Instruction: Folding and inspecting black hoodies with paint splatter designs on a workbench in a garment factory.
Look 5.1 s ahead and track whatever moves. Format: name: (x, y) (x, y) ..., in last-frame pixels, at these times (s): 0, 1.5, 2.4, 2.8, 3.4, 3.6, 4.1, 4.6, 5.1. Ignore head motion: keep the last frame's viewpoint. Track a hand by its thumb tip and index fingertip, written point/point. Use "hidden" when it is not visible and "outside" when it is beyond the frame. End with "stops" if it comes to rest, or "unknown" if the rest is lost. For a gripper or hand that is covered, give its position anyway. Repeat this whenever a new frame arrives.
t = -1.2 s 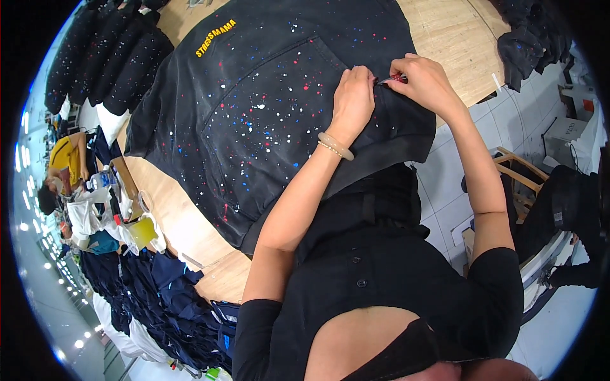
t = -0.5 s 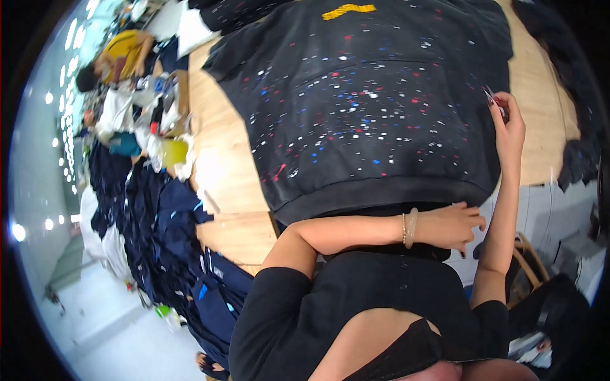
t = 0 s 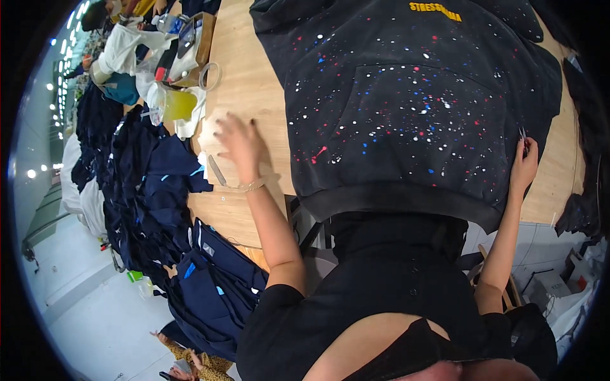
black paint-splattered hoodie with yellow lettering: (415, 95) (410, 95) (410, 93) (422, 93) (428, 94) (425, 98) (427, 97) (435, 93) (390, 173)
small red-handled metal thread snips: (523, 141) (363, 59) (552, 157) (563, 183) (563, 183) (563, 183) (563, 183) (563, 183) hidden
left hand: (253, 124)/(229, 116) (349, 63)/(350, 59) (262, 81)/(269, 82) (273, 34)/(278, 34) (376, 211)/(374, 191) (382, 229)/(387, 204) (352, 80)/(357, 90) (208, 93)/(217, 76) (233, 84)/(234, 76)
right hand: (522, 140)/(526, 138) (372, 59)/(376, 52) (549, 152)/(557, 161) (542, 86)/(542, 82) (476, 207)/(489, 182) (460, 218)/(474, 186) (506, 118)/(504, 117) unknown

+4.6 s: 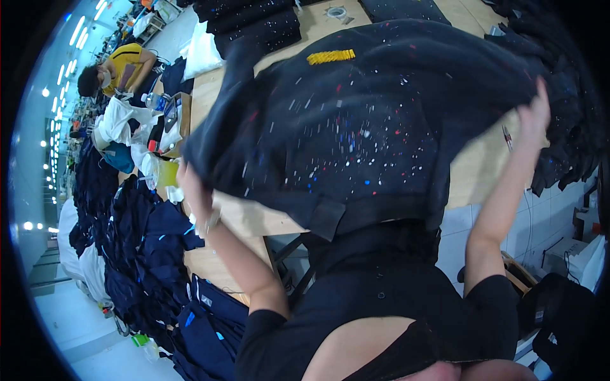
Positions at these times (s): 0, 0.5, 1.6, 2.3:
black paint-splattered hoodie with yellow lettering: (353, 119) (362, 207) (369, 160) (378, 159)
clear plastic hang tag pouch with white cord: hidden (371, 88) (326, 66) (337, 177)
left hand: (192, 156)/(198, 142) (210, 148)/(210, 142) (324, 74)/(297, 49) (307, 203)/(321, 185)
right hand: (535, 76)/(526, 67) (520, 126)/(519, 129) (517, 153)/(522, 148) (519, 149)/(524, 150)

